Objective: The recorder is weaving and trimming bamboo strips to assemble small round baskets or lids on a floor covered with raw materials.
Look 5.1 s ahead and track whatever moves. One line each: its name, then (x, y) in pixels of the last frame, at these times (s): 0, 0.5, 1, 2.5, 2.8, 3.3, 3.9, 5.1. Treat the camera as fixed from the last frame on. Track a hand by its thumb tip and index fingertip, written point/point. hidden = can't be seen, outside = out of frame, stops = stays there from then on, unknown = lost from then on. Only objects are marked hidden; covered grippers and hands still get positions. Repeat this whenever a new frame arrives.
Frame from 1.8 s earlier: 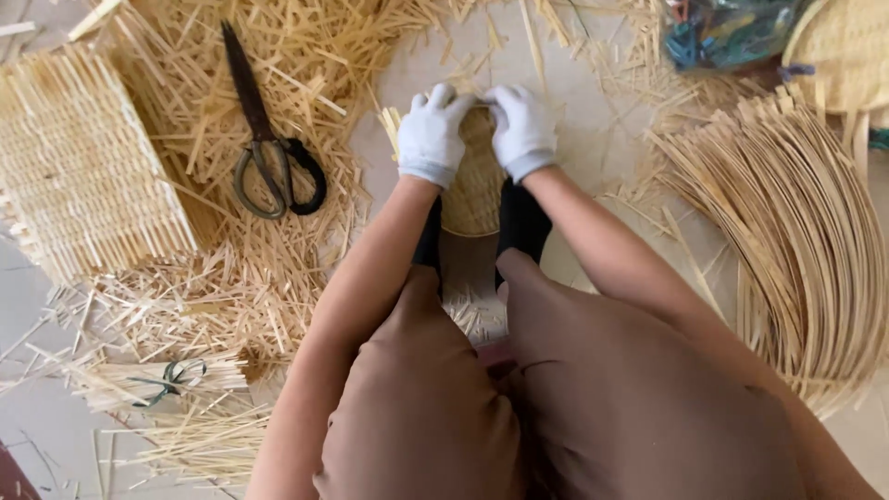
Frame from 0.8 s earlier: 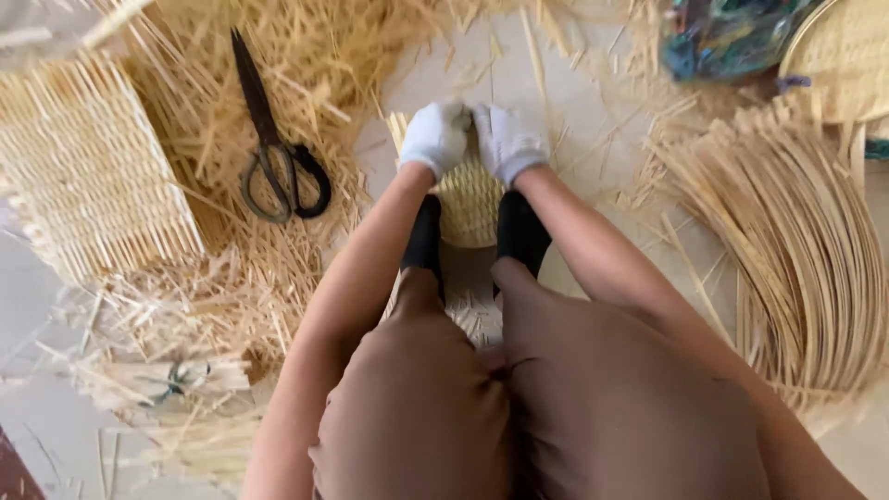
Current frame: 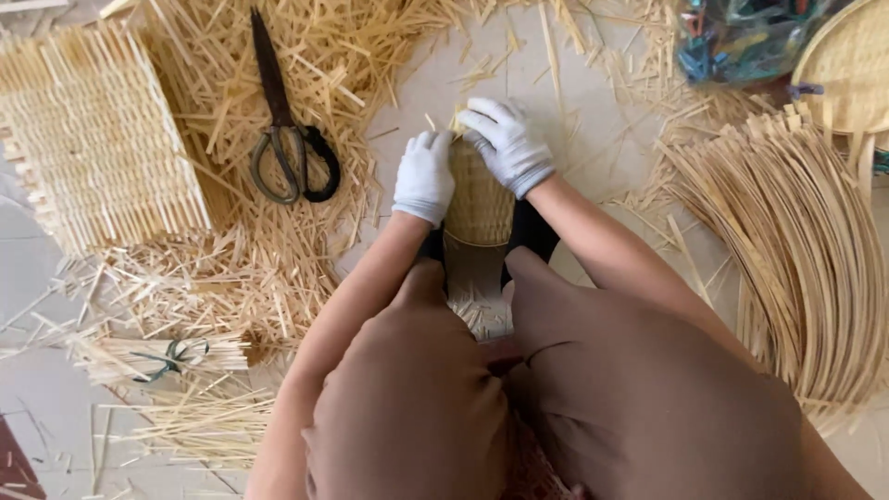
round woven bamboo tray: (479, 183) (478, 195) (486, 202) (494, 164) (482, 184) (477, 187) (497, 179) (504, 154)
left hand: (442, 159)/(451, 136) (444, 157)/(445, 140) (435, 171)/(434, 169) (449, 152)/(445, 132) (448, 142)/(448, 132) (445, 147)/(444, 139) (442, 182)/(440, 160) (425, 232)/(426, 213)
right hand: (467, 137)/(462, 120) (455, 126)/(463, 131) (429, 153)/(452, 156) (560, 165)/(568, 173) (483, 118)/(484, 109) (475, 113)/(482, 121) (553, 145)/(551, 141) (479, 179)/(504, 112)

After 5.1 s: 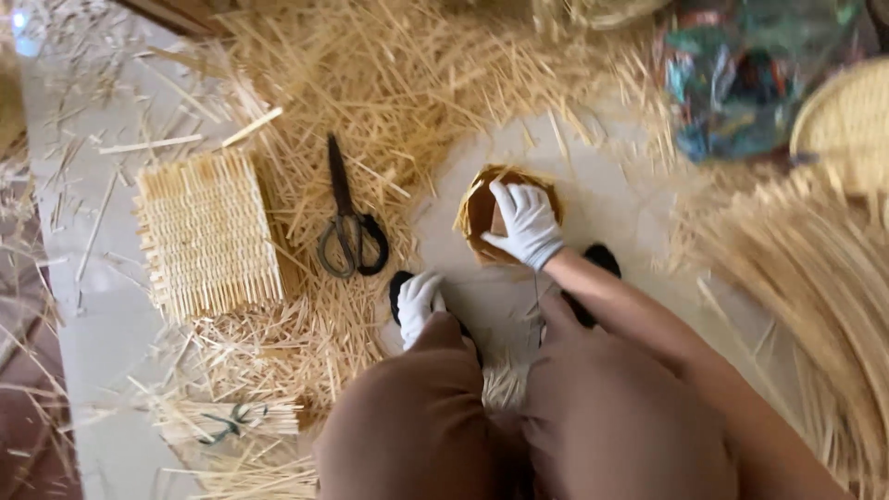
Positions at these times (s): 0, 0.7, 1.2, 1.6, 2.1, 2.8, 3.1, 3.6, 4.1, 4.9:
large black scissors: (346, 214) (346, 214) (346, 214) (363, 245) (305, 349) outside (397, 413) (393, 313) (423, 339) (479, 349)
round woven bamboo tray: (508, 214) (510, 141) (496, 214) (512, 243) (512, 243) (512, 243) (512, 243) (511, 240) (512, 292) (529, 276)
round wooden mold with block handle: (506, 217) (513, 151) (498, 217) (510, 243) (510, 243) (510, 243) (510, 243) (509, 240) (501, 280) (509, 272)
left hand: (443, 279)/(444, 261) (435, 293)/(433, 275) (415, 281)/(414, 268) (381, 269)/(352, 263) (299, 388)/(292, 383) outside (388, 455)/(373, 442) (389, 333)/(378, 329) (421, 355)/(409, 353) (478, 364)/(467, 362)
right hand: (485, 229)/(500, 175) (480, 189)/(506, 116) (491, 227)/(505, 166) (754, 386)/(768, 359) outside (573, 332)/(563, 307) (564, 293)/(553, 284) (557, 262)/(551, 261) (542, 297)/(535, 273) (552, 281)/(544, 221)

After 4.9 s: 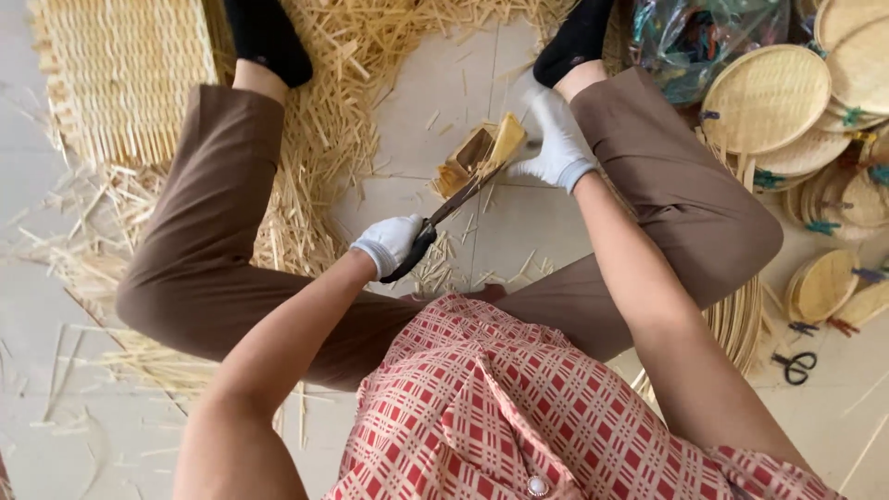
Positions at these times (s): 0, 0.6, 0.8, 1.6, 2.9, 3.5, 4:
left hand: (429, 235)/(416, 237) (435, 236)/(421, 242) (438, 229)/(418, 236) (435, 239)/(418, 248) (443, 237)/(424, 247) (442, 232)/(428, 241) (447, 231)/(433, 233)
right hand: (507, 170)/(516, 107) (510, 165)/(506, 125) (512, 171)/(506, 127) (491, 186)/(502, 119) (494, 188)/(500, 120) (497, 189)/(497, 134) (498, 190)/(509, 121)

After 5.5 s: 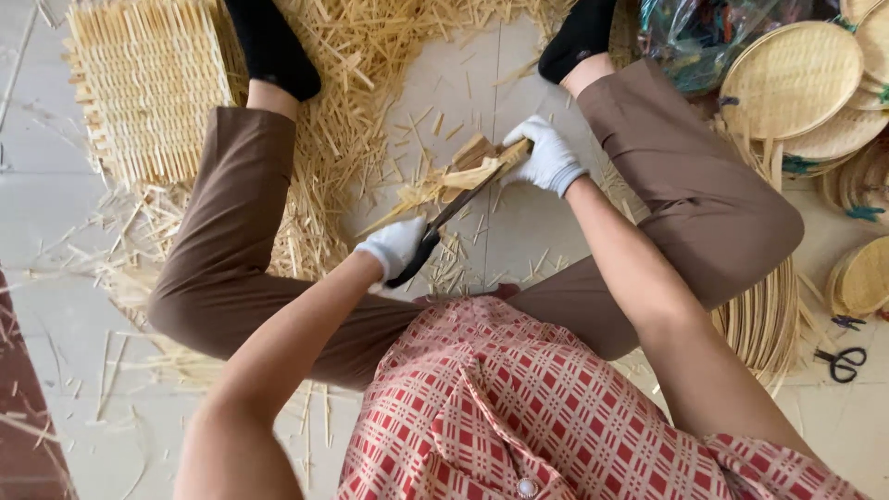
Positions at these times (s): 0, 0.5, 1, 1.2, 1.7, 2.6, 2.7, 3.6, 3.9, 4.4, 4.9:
large black scissors: (432, 228) (437, 230) (439, 215) (447, 225) (401, 235) (430, 229) (428, 225) (373, 157) (353, 166) stops
round woven bamboo tray: (489, 168) (496, 167) (497, 163) (500, 162) (516, 138) (543, 152) (539, 160) (548, 162) (622, 170) (839, 207) (609, 50)
round wooden mold with block handle: (475, 154) (481, 154) (482, 147) (484, 149) (511, 122) (534, 147) (533, 157) (558, 167) (610, 188) (748, 214) (576, 75)
left hand: (436, 234)/(421, 235) (435, 236)/(424, 240) (439, 230)/(425, 230) (445, 240)/(436, 234) (401, 248)/(386, 249) (430, 242)/(416, 235) (422, 237)/(407, 231) (392, 185)/(381, 177) (426, 183)/(418, 164) (621, 250)/(647, 192) (597, 5)/outside
right hand: (504, 178)/(505, 141) (506, 176)/(512, 134) (505, 178)/(510, 138) (503, 179)/(508, 140) (525, 151)/(543, 111) (561, 139)/(583, 114) (574, 140)/(586, 129) (622, 139)/(612, 123) (707, 153)/(682, 130) outside (657, 14)/outside

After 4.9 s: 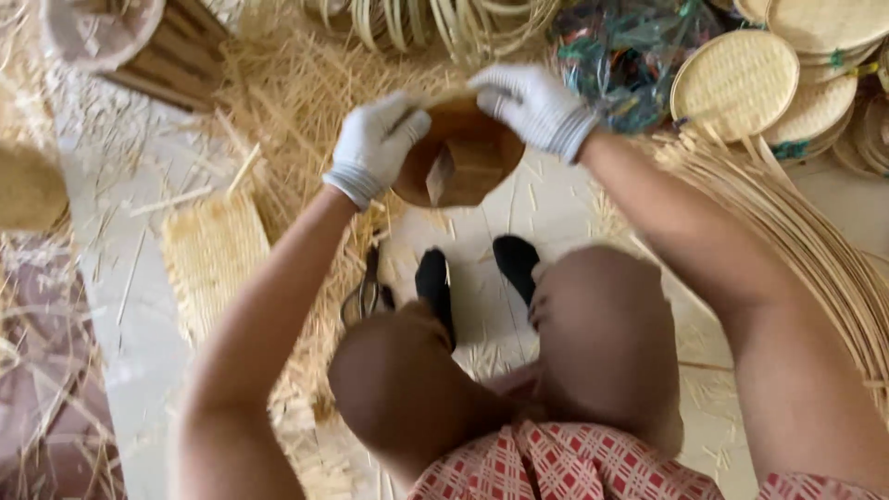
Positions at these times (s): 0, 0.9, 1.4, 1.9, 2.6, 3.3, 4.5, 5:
round woven bamboo tray: (456, 139) (459, 193) (464, 205) (467, 212) (470, 213) (464, 197) (463, 194) (463, 201)
round wooden mold with block handle: (456, 158) (464, 210) (469, 221) (466, 193) (467, 196) (328, 144) stops
left hand: (422, 120)/(423, 103) (441, 158)/(441, 172) (442, 163)/(446, 174) (478, 194)/(482, 164) (473, 205)/(484, 169) (426, 171)/(425, 175) (433, 167)/(431, 168) (441, 168)/(437, 170)
right hand: (480, 105)/(474, 91) (469, 159)/(476, 174) (476, 163)/(473, 175) (477, 165)/(479, 168) (477, 167)/(474, 170) (452, 162)/(454, 160) (493, 171)/(499, 171) (461, 167)/(463, 167)

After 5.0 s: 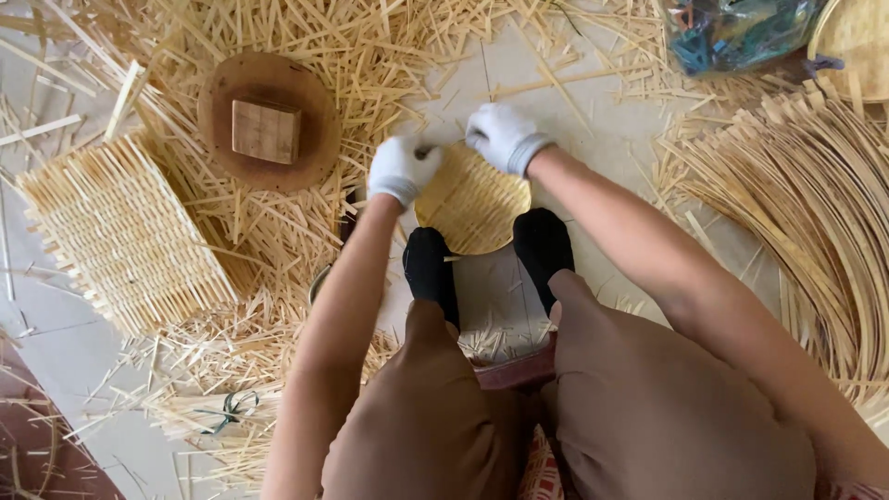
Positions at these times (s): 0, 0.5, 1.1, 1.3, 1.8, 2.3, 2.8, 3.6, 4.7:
long thin bamboo strip: hidden hidden hidden hidden hidden hidden (785, 173) (596, 96) (468, 155)
left hand: (441, 153)/(435, 150) (436, 157)/(428, 157) (425, 159)/(425, 151) (430, 163)/(429, 154) (432, 198)/(418, 185) (434, 176)/(420, 163) (426, 182)/(416, 168) (432, 175)/(434, 153) (445, 166)/(441, 162)
right hand: (468, 144)/(471, 141) (479, 146)/(486, 142) (502, 161)/(514, 157) (463, 147)/(465, 145) (608, 146)/(616, 124) (749, 192)/(761, 189) (745, 166)/(762, 157) (494, 141)/(491, 143) (488, 161)/(493, 149)

